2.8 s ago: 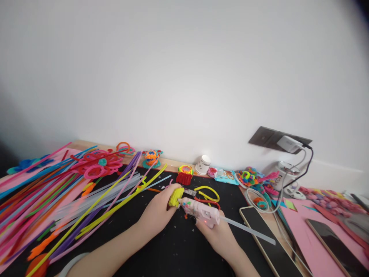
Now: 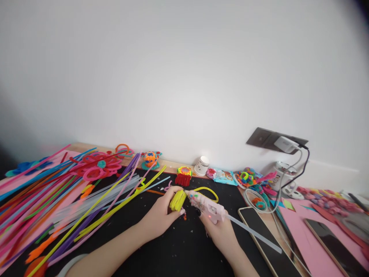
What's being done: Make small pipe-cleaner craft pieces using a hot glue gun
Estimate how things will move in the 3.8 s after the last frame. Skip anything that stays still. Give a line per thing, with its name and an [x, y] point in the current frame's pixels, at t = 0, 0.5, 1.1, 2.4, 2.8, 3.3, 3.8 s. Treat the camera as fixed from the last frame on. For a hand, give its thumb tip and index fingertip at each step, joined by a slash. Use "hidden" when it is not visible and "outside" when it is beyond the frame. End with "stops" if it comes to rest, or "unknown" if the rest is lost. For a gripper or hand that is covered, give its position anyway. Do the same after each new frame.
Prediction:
left hand: [181, 211]/[183, 192] [181, 210]/[183, 192] [181, 211]/[184, 193] [187, 204]/[181, 186] [188, 208]/[183, 190] stops
right hand: [201, 212]/[196, 206] [201, 214]/[195, 213] [201, 217]/[198, 219] [201, 212]/[196, 204] [201, 213]/[197, 212] [200, 217]/[196, 212] [201, 215]/[197, 216]

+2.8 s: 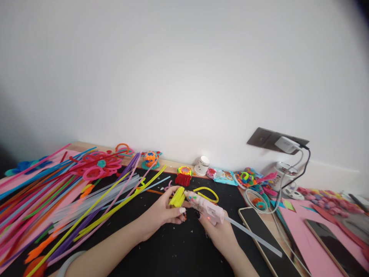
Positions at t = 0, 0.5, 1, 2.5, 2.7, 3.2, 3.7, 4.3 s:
pale pink hot glue gun: [208, 208] [207, 211] [207, 210] [209, 206] [208, 207] [209, 206] [209, 206] [218, 196]
right hand: [200, 213]/[197, 212] [200, 217]/[195, 212] [200, 215]/[196, 216] [199, 211]/[195, 207] [199, 213]/[194, 211] [200, 212]/[195, 209] [200, 213]/[195, 208] [211, 201]/[208, 195]

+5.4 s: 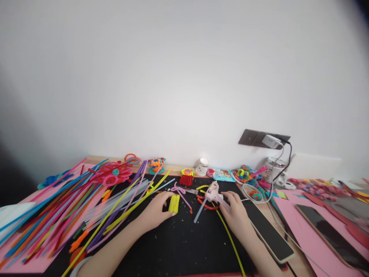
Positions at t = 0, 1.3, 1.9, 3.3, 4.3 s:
yellow pipe cleaner: hidden [153, 191] [155, 189] [187, 208] [184, 210]
left hand: [174, 212]/[177, 198] [150, 191]/[152, 189] [154, 191]/[152, 192] [203, 202]/[195, 207] [184, 216]/[180, 223]
right hand: [223, 203]/[221, 194] [221, 193]/[216, 189] [221, 194]/[217, 193] [196, 189]/[194, 197] [214, 198]/[218, 208]

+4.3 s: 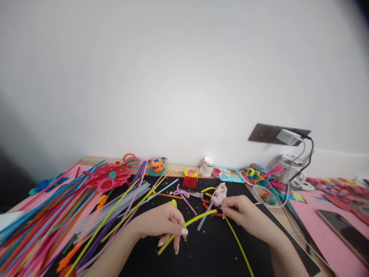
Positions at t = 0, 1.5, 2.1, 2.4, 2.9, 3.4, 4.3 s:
yellow pipe cleaner: [187, 224] [193, 211] [194, 213] [197, 209] [198, 220] [201, 228] [199, 216]
left hand: [187, 232]/[182, 241] [187, 198]/[183, 209] [188, 197]/[186, 206] [191, 205]/[192, 203] [194, 219]/[194, 225] [195, 226]/[196, 231] [192, 205]/[194, 219]
right hand: [223, 207]/[229, 220] [196, 214]/[196, 226] [194, 217]/[199, 229] [199, 214]/[203, 230] [204, 224]/[210, 237] [208, 230]/[214, 241] [201, 217]/[197, 214]

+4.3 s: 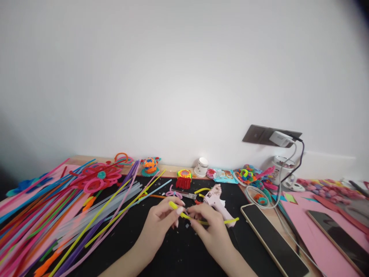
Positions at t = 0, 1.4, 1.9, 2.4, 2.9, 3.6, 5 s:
yellow pipe cleaner: [190, 219] [190, 215] [195, 224] [192, 239] [192, 243] [197, 219] [194, 216]
left hand: [183, 208]/[184, 222] [182, 204]/[180, 215] [193, 226]/[184, 235] [198, 271]/outside outside [189, 227]/[184, 243] [184, 220]/[185, 228]
right hand: [192, 219]/[188, 217] [192, 211]/[190, 214] [200, 209]/[202, 227] [188, 228]/[198, 246] [186, 253]/[199, 267] [200, 208]/[206, 228] [197, 207]/[199, 228]

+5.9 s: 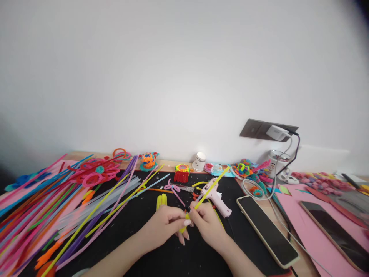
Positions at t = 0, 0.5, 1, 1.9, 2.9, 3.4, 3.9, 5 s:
yellow pipe cleaner: [190, 215] [190, 222] [188, 216] [185, 210] [187, 219] [188, 220] [184, 210] [180, 206]
left hand: [191, 220]/[189, 232] [195, 230]/[189, 236] [192, 218]/[194, 232] [180, 200]/[187, 198] [178, 214]/[180, 224] [181, 217]/[182, 227] [187, 210]/[189, 229] [181, 199]/[184, 211]
right hand: [188, 208]/[195, 226] [191, 208]/[199, 222] [196, 204]/[202, 216] [190, 210]/[188, 225] [190, 210]/[202, 227] [189, 211]/[202, 226] [188, 211]/[188, 232] [184, 212]/[186, 225]

